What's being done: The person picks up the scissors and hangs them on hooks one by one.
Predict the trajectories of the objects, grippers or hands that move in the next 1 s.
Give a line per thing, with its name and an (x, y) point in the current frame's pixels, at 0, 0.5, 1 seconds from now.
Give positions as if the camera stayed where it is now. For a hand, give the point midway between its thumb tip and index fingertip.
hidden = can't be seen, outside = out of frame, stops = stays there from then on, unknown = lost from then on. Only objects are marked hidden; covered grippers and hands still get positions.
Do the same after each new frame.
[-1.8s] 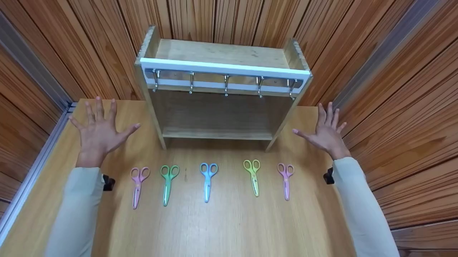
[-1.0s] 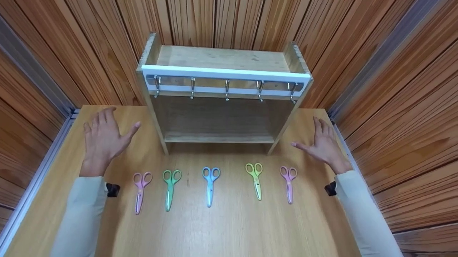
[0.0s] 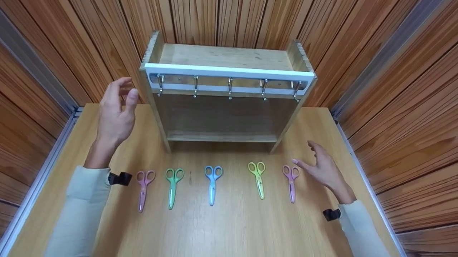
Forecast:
left hand: (138, 85) (139, 69) (143, 52)
right hand: (304, 152) (302, 166) (297, 173)

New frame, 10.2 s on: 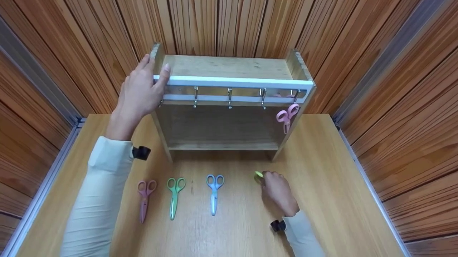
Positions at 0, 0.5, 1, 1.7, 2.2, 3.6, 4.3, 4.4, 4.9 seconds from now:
yellow scissors: (262, 177) (260, 174) (259, 168) (256, 154) (258, 142) (257, 122) (256, 118) stops
right hand: (266, 182) (257, 177) (254, 171) (248, 154) (250, 138) (251, 116) (254, 133) (254, 137) (240, 164)

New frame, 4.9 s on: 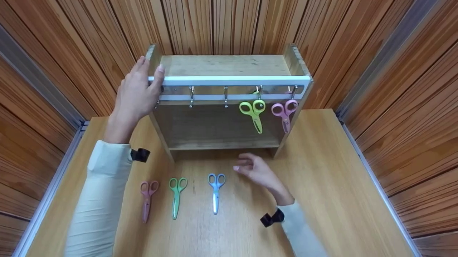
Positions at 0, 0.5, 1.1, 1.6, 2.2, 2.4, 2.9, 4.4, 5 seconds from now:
blue scissors: (216, 189) (216, 189) (215, 189) (217, 189) (220, 184) (227, 182) (220, 162) (218, 120) (221, 118)
right hand: (241, 163) (228, 180) (221, 183) (226, 182) (227, 181) (229, 182) (218, 165) (213, 119) (217, 116)

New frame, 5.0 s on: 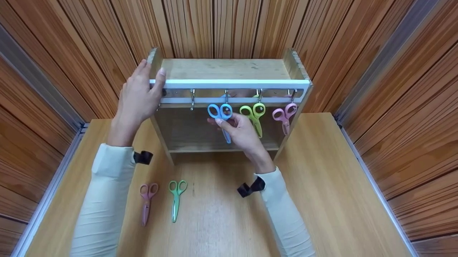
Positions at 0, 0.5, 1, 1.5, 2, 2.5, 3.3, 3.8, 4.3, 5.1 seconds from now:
green scissors: (177, 196) (177, 196) (177, 196) (177, 196) (177, 196) (177, 196) (180, 190) (179, 186) (177, 177) (181, 159)
left hand: (161, 67) (160, 65) (146, 75) (151, 126) (180, 167) (184, 180) (182, 185) (180, 185) (183, 179) (191, 159)
right hand: (218, 119) (227, 123) (236, 135) (267, 121) (287, 93) (288, 72) stops

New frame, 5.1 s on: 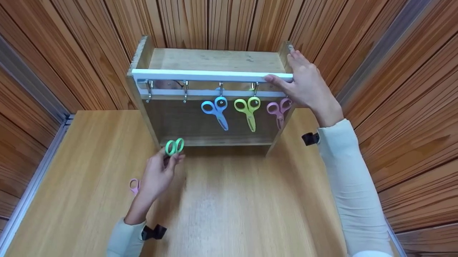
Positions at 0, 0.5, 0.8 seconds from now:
green scissors: (173, 153) (183, 133) (183, 125)
left hand: (183, 153) (193, 129) (194, 120)

